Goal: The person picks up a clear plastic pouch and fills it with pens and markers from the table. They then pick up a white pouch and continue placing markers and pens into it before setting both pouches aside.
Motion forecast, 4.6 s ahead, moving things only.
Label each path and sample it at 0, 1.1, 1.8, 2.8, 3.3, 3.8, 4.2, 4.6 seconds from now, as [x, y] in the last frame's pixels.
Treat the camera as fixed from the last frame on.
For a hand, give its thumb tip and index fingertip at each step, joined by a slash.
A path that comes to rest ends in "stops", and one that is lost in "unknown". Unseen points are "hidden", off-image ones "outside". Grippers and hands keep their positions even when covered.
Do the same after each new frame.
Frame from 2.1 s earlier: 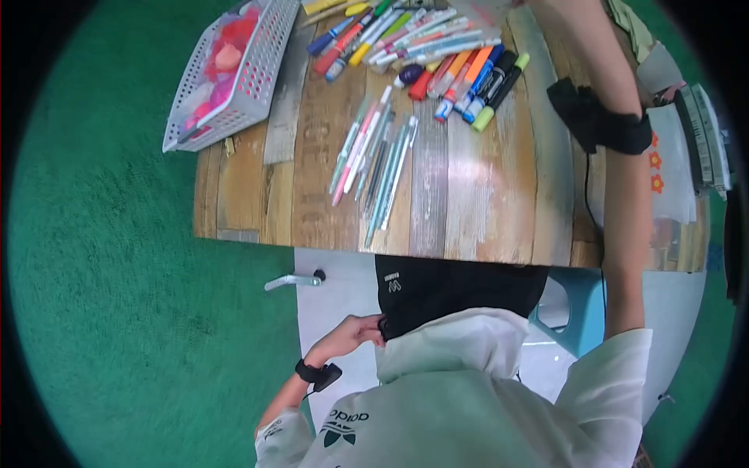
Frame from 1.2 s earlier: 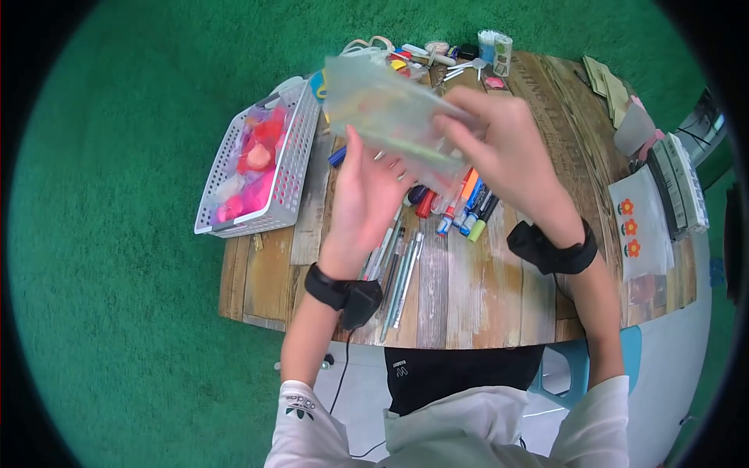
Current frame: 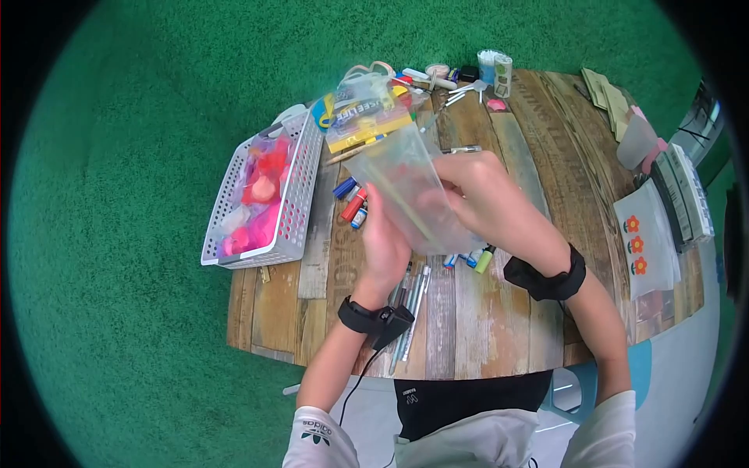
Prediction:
clear plastic pouch: [410, 191] [328, 172] [324, 172] [329, 176] [343, 177] [354, 181] [394, 201] [395, 204]
bunch of thin pastel pens: [411, 302] [411, 302] [402, 311] [568, 181] [580, 175] [556, 156] [481, 126] [452, 134]
left hand: [362, 184]/[400, 159] [281, 173]/[317, 147] [276, 176]/[314, 152] [282, 179]/[314, 155] [295, 178]/[329, 158] [306, 178]/[340, 160] [350, 185]/[382, 167] [358, 189]/[391, 168]
right hand: [435, 190]/[431, 183] [431, 286]/[401, 277] [390, 320]/[379, 315] [512, 181]/[519, 183] [559, 157]/[567, 168] [521, 156]/[525, 170] [439, 100]/[428, 106] [400, 142]/[400, 141]

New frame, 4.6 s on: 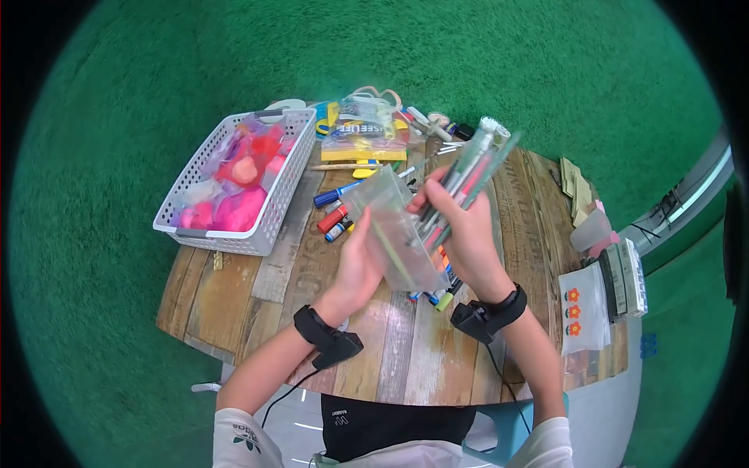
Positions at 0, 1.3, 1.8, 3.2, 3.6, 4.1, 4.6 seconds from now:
clear plastic pouch: [394, 230] [382, 221] [382, 225] [381, 223] [382, 219] [386, 220] [390, 234]
bunch of thin pastel pens: [466, 187] [411, 209] [412, 214] [391, 229] [382, 228] [385, 229] [397, 233]
left hand: [368, 206]/[398, 197] [362, 209]/[383, 197] [380, 226]/[384, 211] [361, 206]/[383, 200] [368, 203]/[386, 194] [377, 209]/[392, 198] [376, 217]/[389, 202]
right hand: [436, 180]/[430, 178] [415, 216]/[420, 215] [419, 226]/[422, 217] [414, 243]/[409, 234] [407, 243]/[408, 235] [401, 242]/[397, 228] [406, 245]/[407, 232]

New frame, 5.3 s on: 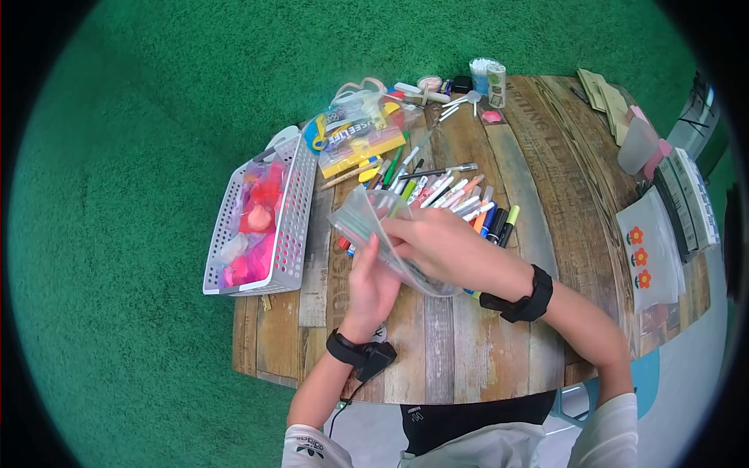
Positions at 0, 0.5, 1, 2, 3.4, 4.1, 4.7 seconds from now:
clear plastic pouch: [384, 240] [360, 233] [348, 232] [347, 235] [376, 230] stops
bunch of thin pastel pens: [377, 240] [363, 241] [348, 235] [347, 237] [368, 246] [375, 245] [374, 246]
black pen with silver end: [438, 172] [438, 172] [438, 172] [479, 200] [513, 162] [416, 139] [389, 196]
orange and pink pen: hidden hidden hidden hidden [389, 184] [403, 247] [403, 259]
left hand: [369, 232]/[384, 206] [336, 225]/[357, 209] [326, 223]/[349, 216] [319, 225]/[348, 219] [333, 222]/[364, 201] [348, 222]/[371, 202] [352, 226]/[375, 205]
right hand: [399, 245]/[393, 232] [461, 144]/[454, 142] [459, 167]/[454, 161] [485, 179]/[475, 173] [433, 167]/[434, 166] [415, 198]/[417, 194] [401, 228]/[403, 217]

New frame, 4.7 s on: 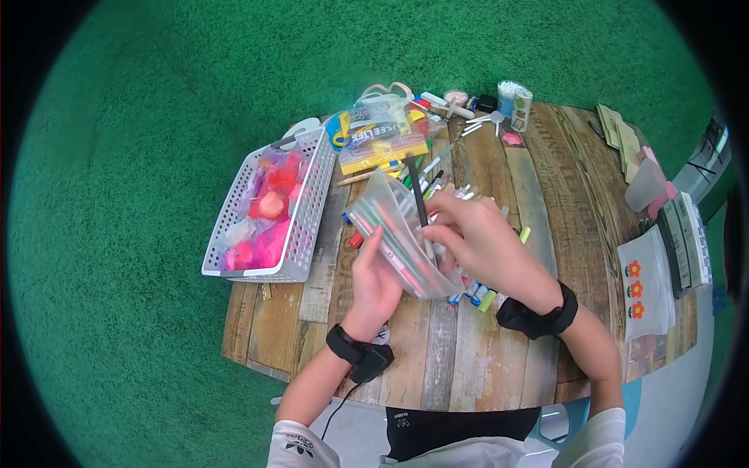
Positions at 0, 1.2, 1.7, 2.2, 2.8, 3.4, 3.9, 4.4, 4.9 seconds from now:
clear plastic pouch: [398, 238] [400, 248] [399, 244] [395, 233] [391, 226] [394, 217] [393, 230] [405, 233] [350, 219]
bunch of thin pastel pens: [392, 248] [387, 250] [388, 248] [387, 241] [387, 241] [387, 233] [387, 241] [404, 246] [352, 227]
orange and pink pen: [419, 264] [419, 273] [411, 255] [395, 229] [390, 219] [392, 213] [398, 246] [417, 254] [365, 235]
left hand: [375, 225]/[397, 208] [383, 230]/[399, 217] [378, 229]/[393, 210] [373, 224]/[399, 205] [362, 225]/[379, 201] [368, 222]/[386, 199] [345, 225]/[394, 205] [380, 226]/[406, 210] [327, 222]/[350, 205]
right hand: [429, 234]/[430, 223] [443, 275]/[412, 258] [439, 259]/[421, 251] [428, 267]/[419, 258] [437, 243]/[447, 231] [439, 235]/[444, 224] [433, 227]/[424, 204] [433, 220]/[418, 202] [451, 166]/[455, 169]

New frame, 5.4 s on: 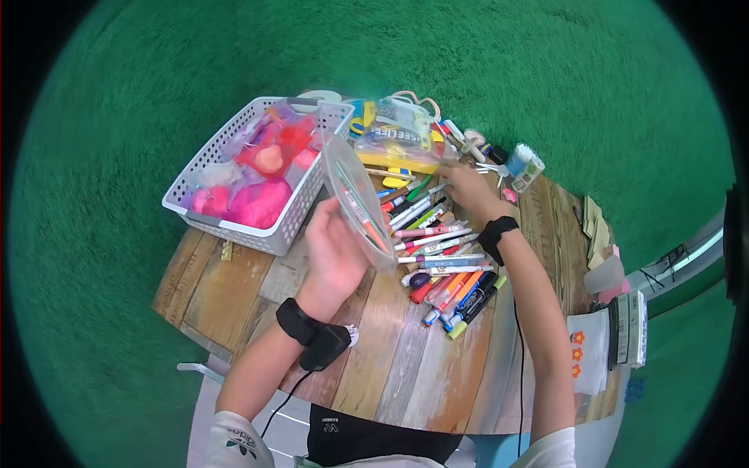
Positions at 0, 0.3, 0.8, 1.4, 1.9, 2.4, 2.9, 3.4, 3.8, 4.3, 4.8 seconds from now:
clear plastic pouch: [358, 201] [361, 204] [378, 211] [394, 228] [397, 233] [408, 241] [390, 218] [380, 215] [381, 219] [387, 208] [361, 207]
bunch of thin pastel pens: [357, 208] [359, 209] [366, 219] [381, 235] [383, 243] [393, 252] [374, 234] [368, 230] [370, 232] [374, 222] [354, 216]
orange and pink pen: [367, 226] [368, 225] [373, 223] [379, 220] [385, 226] [394, 231] [369, 221] [365, 214] [366, 213] [373, 203] hidden
green pen and gray pen pair: [426, 186] [429, 191] [474, 165] [415, 222] [400, 242] [422, 268] [382, 219] [379, 217] [379, 225] [372, 217] [365, 210]
pile of assorted markers: [448, 271] [448, 271] [448, 271] [448, 271] [448, 271] [448, 271] [448, 271] [448, 271] [448, 271] [448, 271] [452, 287]
left hand: [335, 194]/[368, 187] [338, 197]/[369, 189] [352, 204]/[377, 194] [372, 212]/[388, 201] [382, 216]/[394, 206] [414, 237]/[411, 216] [379, 210]/[385, 205] [369, 205]/[377, 201] [370, 205]/[385, 206] [355, 196]/[375, 184] [334, 193]/[366, 188]
right hand: [452, 185]/[436, 177] [447, 188]/[435, 179] [472, 171]/[471, 172] [412, 240]/[427, 237] [408, 240]/[418, 235] [440, 234]/[433, 234] [478, 227]/[470, 223] [467, 279]/[461, 273] [453, 281]/[448, 278] [463, 261]/[458, 256] [479, 271]/[468, 264]

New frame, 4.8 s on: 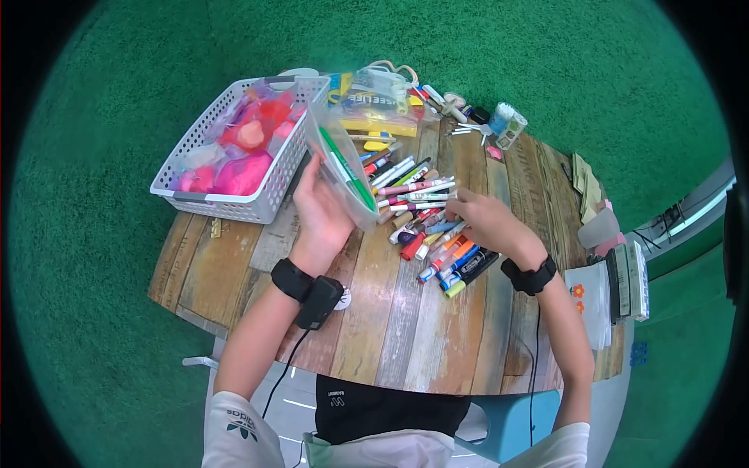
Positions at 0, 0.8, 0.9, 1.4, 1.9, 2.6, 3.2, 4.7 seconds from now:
clear plastic pouch: [342, 166] [336, 167] [336, 167] [334, 167] [337, 168] [337, 168] [335, 168] [383, 190]
bunch of thin pastel pens: [336, 175] [331, 174] [331, 174] [329, 174] [333, 175] [333, 176] [331, 174] [372, 199]
pile of assorted markers: [440, 236] [446, 243] [451, 248] [454, 250] [464, 265] [458, 260] [461, 260] [469, 278]
white pen with magenta band: hidden hidden hidden hidden hidden [433, 233] [433, 233] [388, 140]
left hand: [314, 155]/[346, 148] [314, 158]/[346, 150] [312, 158]/[344, 149] [311, 160]/[344, 151] [312, 160]/[345, 152] [311, 159]/[344, 152] [311, 161]/[344, 153] [350, 168]/[378, 160]
right hand: [468, 224]/[456, 217] [427, 246]/[425, 197] [438, 257]/[431, 203] [436, 237]/[424, 197] [458, 250]/[446, 213] [445, 249]/[432, 208] [468, 275]/[460, 234] [405, 168]/[410, 159]

